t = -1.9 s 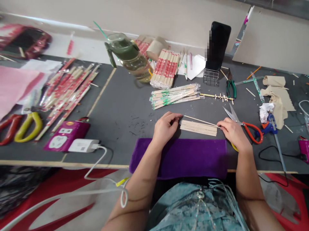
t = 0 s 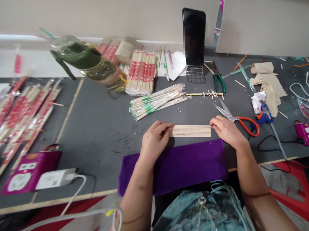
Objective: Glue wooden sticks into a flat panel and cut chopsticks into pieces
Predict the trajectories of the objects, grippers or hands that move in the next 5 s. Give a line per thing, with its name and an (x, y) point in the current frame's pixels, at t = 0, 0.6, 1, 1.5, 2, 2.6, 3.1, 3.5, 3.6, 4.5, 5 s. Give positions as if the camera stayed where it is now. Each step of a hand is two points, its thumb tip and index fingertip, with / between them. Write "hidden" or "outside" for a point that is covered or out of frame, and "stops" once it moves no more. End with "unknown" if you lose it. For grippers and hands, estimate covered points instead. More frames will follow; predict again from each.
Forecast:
left hand: (170, 127)/(175, 127) (167, 127)/(172, 125) (166, 128)/(171, 126) (166, 128)/(171, 126) (165, 128)/(171, 126) (166, 129)/(172, 127) (166, 128)/(172, 127) (164, 126)/(170, 123) (163, 123)/(169, 121) (161, 98)/(166, 102) (169, 87)/(173, 88)
right hand: (215, 126)/(212, 129) (215, 127)/(211, 129) (215, 126)/(212, 129) (215, 127)/(212, 129) (215, 127)/(212, 129) (215, 127)/(212, 130) (215, 127)/(212, 130) (217, 126)/(211, 126) (217, 126)/(211, 126) (215, 111)/(215, 108) (195, 69)/(197, 72)

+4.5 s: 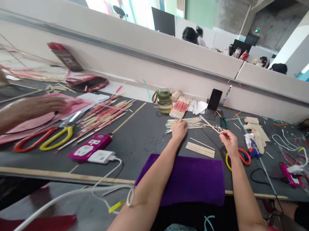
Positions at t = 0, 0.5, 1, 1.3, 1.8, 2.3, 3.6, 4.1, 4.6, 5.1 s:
thin wooden stick: (211, 125) (211, 126) (207, 125) (207, 126) (208, 127) (206, 134) (202, 145) stops
pair of wooden chopsticks: hidden (200, 115) (203, 121) (204, 121) (204, 123) (196, 118) (195, 135) stops
clear and green chopstick wrapper: hidden (200, 116) (202, 122) (203, 122) (204, 124) (195, 119) (194, 136) stops
left hand: (186, 124)/(188, 127) (200, 116)/(199, 118) (204, 124)/(204, 125) (203, 125)/(204, 126) (203, 126)/(204, 127) (195, 123)/(195, 125) (190, 138)/(187, 139) stops
right hand: (221, 135)/(220, 134) (216, 111)/(216, 112) (205, 116)/(204, 118) (204, 117)/(205, 121) (206, 119)/(206, 121) (217, 129)/(217, 129) (218, 150)/(215, 151) stops

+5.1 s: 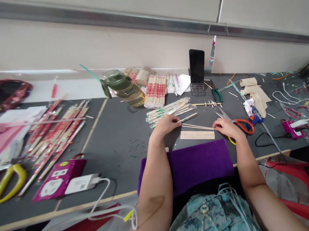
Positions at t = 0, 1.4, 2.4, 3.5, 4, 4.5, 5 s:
thin wooden stick: (198, 126) (198, 127) (192, 128) stops
thin wooden stick: (198, 128) (198, 128) hidden (206, 104) hidden hidden hidden
pair of wooden chopsticks: (187, 119) (187, 119) (187, 118) (170, 97) (186, 103) (192, 100) (199, 98)
clear and green chopstick wrapper: (186, 119) (186, 120) (186, 119) (171, 100) (185, 105) (189, 104) (192, 104)
left hand: (181, 124)/(180, 126) (182, 124)/(180, 125) (181, 124)/(180, 125) (175, 104)/(178, 103) (188, 108)/(190, 109) (188, 110)/(189, 113) (189, 109)/(192, 112)
right hand: (217, 128)/(213, 130) (217, 128)/(214, 130) (211, 129)/(211, 132) (215, 90)/(216, 93) (185, 100)/(186, 103) (187, 103)/(188, 106) (204, 87)/(205, 94)

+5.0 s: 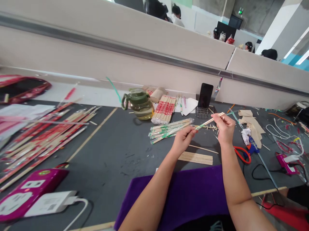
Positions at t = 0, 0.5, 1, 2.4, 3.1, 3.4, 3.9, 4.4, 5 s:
thin wooden stick: hidden (211, 133) (227, 143) (243, 184) (267, 217) (249, 183) (205, 140) (197, 127) (196, 129)
pair of wooden chopsticks: (207, 123) (206, 120) (227, 137) (242, 182) (266, 214) (249, 182) (206, 144) (198, 125) (197, 128)
left hand: (195, 131)/(197, 134) (196, 130)/(197, 132) (194, 129)/(194, 132) (209, 154)/(208, 151) (199, 156)/(201, 155) (198, 156)/(198, 155) (202, 137)/(206, 139) (196, 133)/(198, 132) (197, 135)/(197, 134)
right hand: (214, 115)/(213, 120) (212, 113)/(206, 116) (224, 115)/(221, 118) (232, 163)/(233, 169) (261, 215)/(264, 226) (241, 175)/(236, 174) (215, 118)/(213, 124) (196, 117)/(195, 123) (192, 126)/(192, 125)

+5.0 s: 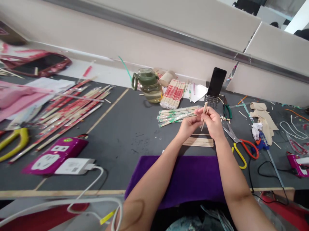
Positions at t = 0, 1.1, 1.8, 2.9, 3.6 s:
left hand: (203, 123)/(204, 122) (204, 127)/(205, 126) (205, 127)/(205, 127) (204, 128)/(204, 129) (206, 123)/(207, 123)

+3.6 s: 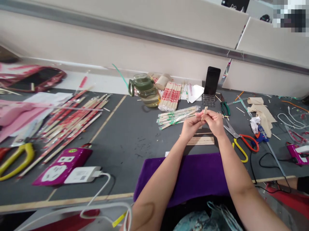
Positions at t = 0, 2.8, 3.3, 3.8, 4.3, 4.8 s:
thin wooden stick: (204, 117) (211, 134) (217, 139) (215, 140) (215, 142) (216, 143)
pair of wooden chopsticks: (204, 116) (212, 133) (218, 138) (217, 139) (217, 140) (218, 141)
yellow-handled scissors: (237, 146) hidden (235, 153) stops
left hand: (205, 122)/(206, 121) (218, 133)/(214, 135) (223, 139)/(219, 141) (223, 139)/(218, 141) (223, 140)/(218, 143) (224, 141)/(219, 144)

